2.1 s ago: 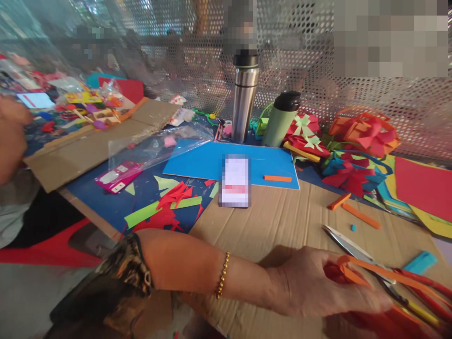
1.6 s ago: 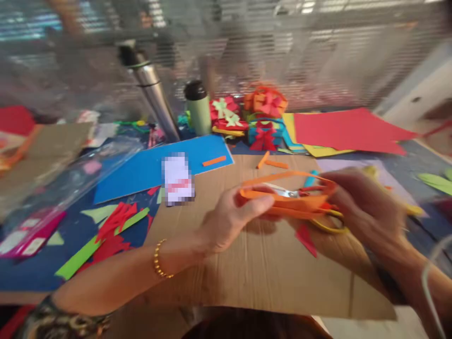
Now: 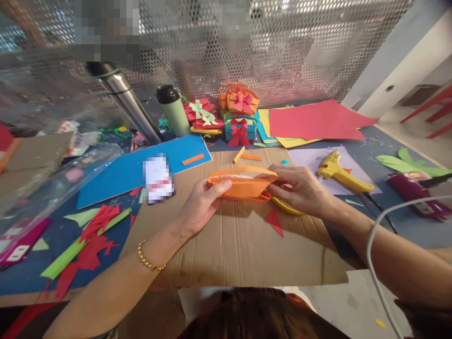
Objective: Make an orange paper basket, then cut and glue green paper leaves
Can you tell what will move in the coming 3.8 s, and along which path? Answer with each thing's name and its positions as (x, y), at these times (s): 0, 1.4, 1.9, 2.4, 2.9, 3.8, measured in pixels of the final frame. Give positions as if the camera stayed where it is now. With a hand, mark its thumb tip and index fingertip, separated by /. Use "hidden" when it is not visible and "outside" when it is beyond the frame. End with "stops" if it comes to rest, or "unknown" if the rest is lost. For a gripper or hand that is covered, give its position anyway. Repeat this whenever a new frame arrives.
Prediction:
orange paper basket: (242, 186) (247, 189) (252, 194) (249, 191) (244, 191) (245, 194)
left hand: (235, 179)/(238, 180) (245, 187)/(243, 184) (253, 194)/(250, 194) (245, 184)/(245, 184) (240, 179)/(242, 180) (240, 182)/(243, 182)
right hand: (262, 182)/(266, 190) (261, 186)/(261, 169) unknown

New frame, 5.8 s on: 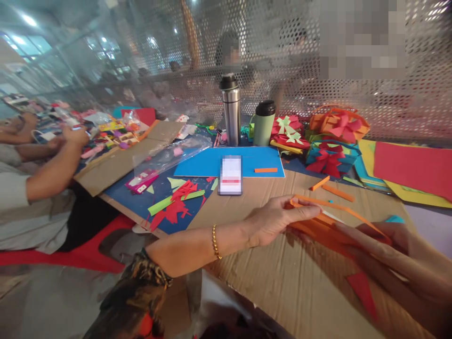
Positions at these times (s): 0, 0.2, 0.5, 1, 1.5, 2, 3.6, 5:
orange paper basket: (325, 231) (326, 230) (327, 229) (326, 229) (327, 224) (312, 199) (337, 219) (335, 220)
left hand: (329, 212)/(320, 213) (333, 216)/(321, 217) (329, 215)/(323, 215) (328, 214)/(322, 222) (320, 216)/(322, 219) (303, 186)/(313, 189) (337, 227)/(329, 217) (328, 218)/(328, 210)
right hand: (359, 252)/(330, 225) (357, 249)/(338, 223) (357, 248)/(337, 222) (358, 247)/(326, 221) (363, 239)/(344, 221) (360, 221)/(334, 215) (388, 228)/(340, 243) (405, 237)/(347, 232)

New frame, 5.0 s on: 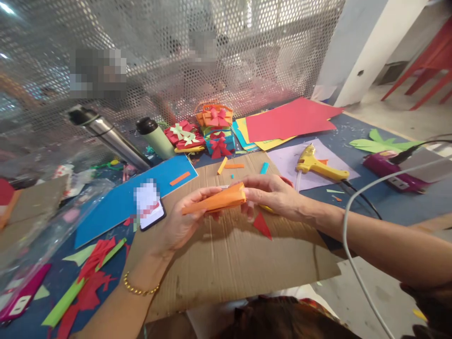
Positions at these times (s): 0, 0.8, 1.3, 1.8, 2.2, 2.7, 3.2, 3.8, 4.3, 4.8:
orange paper basket: (219, 200) (220, 197) (223, 196) (232, 195) (233, 192) (230, 193) (229, 192) (232, 195) (233, 192) (237, 189)
left hand: (211, 203)/(222, 191) (214, 198)/(226, 193) (219, 197)/(226, 191) (231, 211)/(227, 188) (220, 199)/(222, 201) (215, 196)/(223, 186) (218, 196)/(220, 190) (218, 195)/(223, 192) (226, 202)/(224, 187) (233, 210)/(227, 191)
right hand: (237, 192)/(234, 201) (233, 192)/(229, 194) (234, 190)/(228, 191) (238, 191)/(236, 190) (240, 187)/(251, 195) (237, 190)/(246, 193) (234, 184)/(246, 194) (236, 194)/(252, 206) (238, 190)/(251, 198) (245, 184)/(255, 198)

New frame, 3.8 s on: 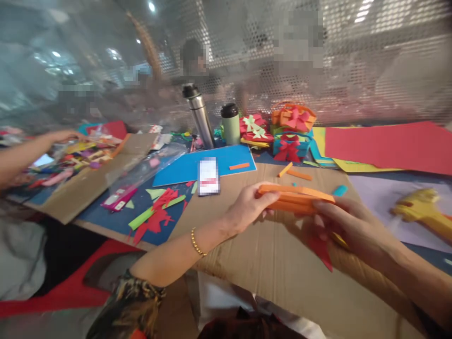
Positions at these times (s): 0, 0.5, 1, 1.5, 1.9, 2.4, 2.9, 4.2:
orange paper basket: (294, 200) (299, 197) (303, 196) (301, 196) (299, 196) (300, 195) (298, 198) (282, 197)
left hand: (282, 193)/(281, 192) (295, 204)/(286, 188) (297, 214)/(287, 193) (295, 211)/(284, 197) (295, 211)/(285, 193) (292, 209)/(283, 191) (294, 207)/(286, 192) (275, 179)/(280, 189)
right hand: (303, 200)/(313, 220) (309, 197)/(313, 212) (315, 195)/(318, 213) (314, 195)/(318, 211) (315, 195)/(316, 214) (315, 194)/(315, 211) (313, 198)/(314, 211) (315, 186)/(298, 202)

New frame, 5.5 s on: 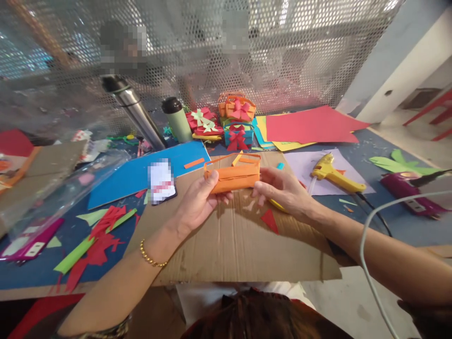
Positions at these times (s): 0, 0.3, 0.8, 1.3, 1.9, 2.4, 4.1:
orange paper basket: (234, 177) (237, 179) (241, 183) (244, 184) (254, 197) (260, 199) (256, 200)
left hand: (221, 167)/(233, 177) (225, 172)/(234, 175) (229, 176)/(237, 178) (232, 179)/(237, 181) (246, 193)/(240, 179) (251, 198)/(246, 178) (253, 204)/(247, 180)
right hand: (249, 184)/(241, 174) (245, 196)/(241, 182) (244, 198)/(246, 188) (253, 182)/(247, 173) (251, 178)/(256, 183) (259, 187)/(260, 188) unknown

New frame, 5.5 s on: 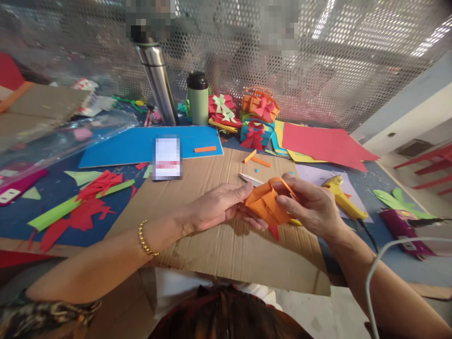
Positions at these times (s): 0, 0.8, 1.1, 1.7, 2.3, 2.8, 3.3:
orange paper basket: (268, 204) (261, 191) (260, 191) (260, 191) (255, 185) (261, 190) (260, 191)
left hand: (258, 182)/(272, 208) (264, 187)/(275, 190) (263, 187)/(273, 192) (260, 184)/(271, 191) (246, 173)/(257, 185) (257, 182)/(270, 192) (262, 185)/(272, 191)
right hand: (274, 195)/(266, 193) (268, 193)/(258, 182) (266, 197)/(256, 184) (266, 199)/(257, 180) (273, 187)/(263, 179) (263, 197)/(259, 182) (264, 198)/(260, 181)

